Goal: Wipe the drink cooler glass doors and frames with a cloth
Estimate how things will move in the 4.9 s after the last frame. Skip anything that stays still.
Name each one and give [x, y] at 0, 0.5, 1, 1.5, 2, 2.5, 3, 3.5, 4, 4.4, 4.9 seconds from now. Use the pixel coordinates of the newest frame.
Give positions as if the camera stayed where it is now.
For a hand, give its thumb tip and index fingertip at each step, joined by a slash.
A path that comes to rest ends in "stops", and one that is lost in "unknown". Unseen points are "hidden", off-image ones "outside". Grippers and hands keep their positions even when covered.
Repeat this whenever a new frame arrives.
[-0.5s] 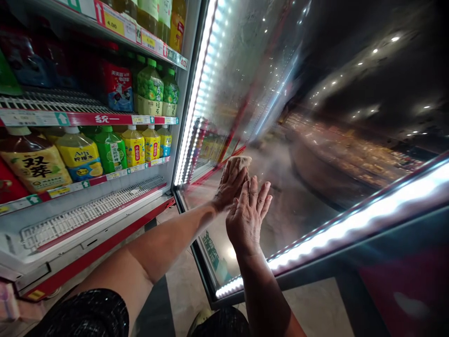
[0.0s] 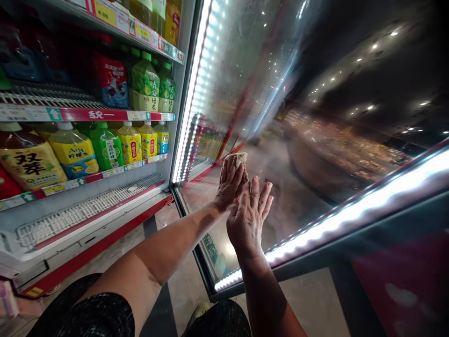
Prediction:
beige cleaning cloth: hidden hidden [252, 193] [250, 194] [266, 195] [262, 192] [263, 198] [276, 195] [278, 198] [277, 205] [292, 190]
glass cooler door with LED strips: [269, 136] [273, 134] [275, 132] [278, 134] [276, 132] [275, 133] [279, 135] [275, 134] [278, 139] [276, 143] [285, 132]
right hand: [239, 203]/[248, 180] [244, 208]/[254, 184] [250, 214]/[266, 192] [251, 224]/[263, 202] [286, 226]/[314, 203] [288, 232]/[288, 211] [283, 253]/[292, 249] [287, 248]/[291, 246] [287, 242]/[288, 238] [283, 244]/[285, 238] [289, 245]/[280, 229]

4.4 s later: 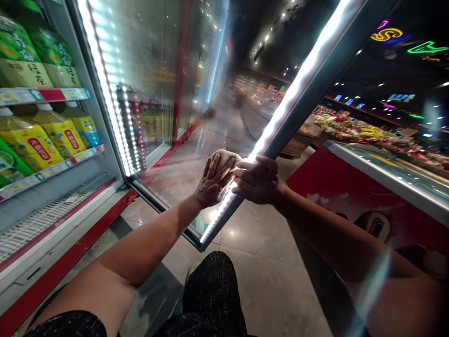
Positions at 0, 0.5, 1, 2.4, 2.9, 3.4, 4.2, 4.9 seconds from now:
beige cleaning cloth: [224, 164] [231, 148] [232, 143] [214, 134] [212, 131] [202, 127] stops
glass cooler door with LED strips: [205, 105] [207, 91] [214, 88] [215, 77] [210, 75] [213, 65] [216, 77] hidden
left hand: [228, 183]/[238, 170] [229, 174]/[241, 155] [229, 165]/[241, 148] [220, 151]/[223, 129] [218, 151]/[223, 128] [215, 147]/[215, 122] [212, 146]/[207, 124] [213, 149]/[210, 125]
right hand: [230, 191]/[233, 187] [232, 190]/[225, 181] [234, 173]/[228, 163] [229, 154]/[237, 127] [222, 155]/[230, 129] [220, 156]/[228, 132] [221, 158]/[225, 132] unknown

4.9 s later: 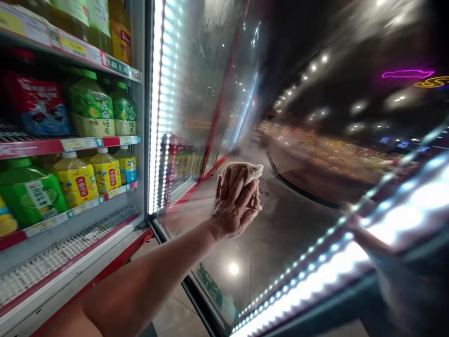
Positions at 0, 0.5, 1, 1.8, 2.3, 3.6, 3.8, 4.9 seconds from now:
beige cleaning cloth: [241, 183] [251, 192] [235, 195] [216, 199] [208, 181] [203, 175] [208, 178] [190, 169]
left hand: [254, 210]/[256, 181] [254, 214]/[262, 196] [234, 218]/[247, 195] [221, 202]/[218, 195] [211, 189]/[215, 181] [207, 178]/[211, 179] [205, 178]/[208, 177] [190, 174]/[192, 168]

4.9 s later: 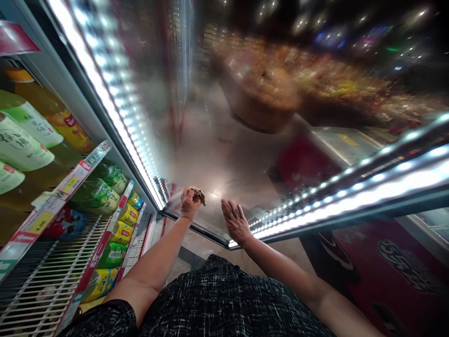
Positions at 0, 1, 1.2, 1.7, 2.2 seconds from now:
beige cleaning cloth: [196, 196] [192, 196] [187, 193] [185, 192] [177, 188]
left hand: [197, 198]/[198, 196] [192, 197]/[191, 194] [190, 196]/[189, 193] [185, 194]/[184, 190] [180, 192]/[179, 187]

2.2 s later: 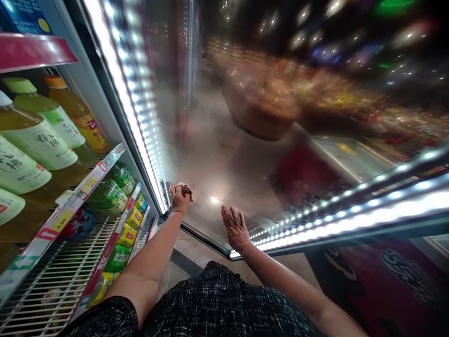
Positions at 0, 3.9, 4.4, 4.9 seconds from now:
beige cleaning cloth: [184, 192] [163, 176] [166, 177] [169, 181]
left hand: [187, 195]/[186, 190] [170, 180]/[163, 169] [171, 184]/[164, 170] [177, 188]/[169, 174]

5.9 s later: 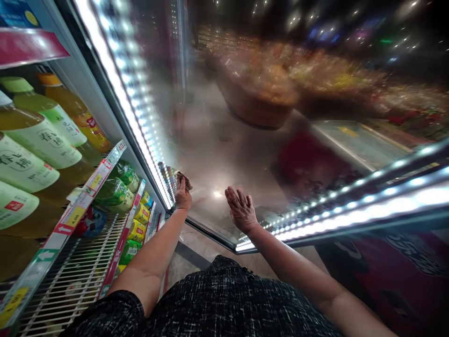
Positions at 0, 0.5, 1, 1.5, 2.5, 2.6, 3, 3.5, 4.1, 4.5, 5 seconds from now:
beige cleaning cloth: [182, 181] [185, 180] [193, 185] [197, 187] [206, 190] [214, 192] [216, 192] [222, 195] [227, 196] [227, 198] [242, 201]
glass cooler door with LED strips: [232, 129] [236, 127] [242, 130] [245, 132] [241, 127] [242, 127] [242, 127] [245, 128] [251, 129] stops
left hand: [187, 188]/[185, 176] [192, 190]/[188, 176] [199, 189]/[191, 177] unknown
right hand: [234, 205]/[225, 191] [234, 203]/[225, 189] [234, 201]/[226, 187] [234, 202]/[226, 188] [237, 201]/[226, 189] [237, 201]/[227, 189] [238, 203]/[230, 190] [239, 205]/[232, 191] [247, 211]/[240, 196] [247, 212]/[241, 198] [250, 215]/[248, 199]

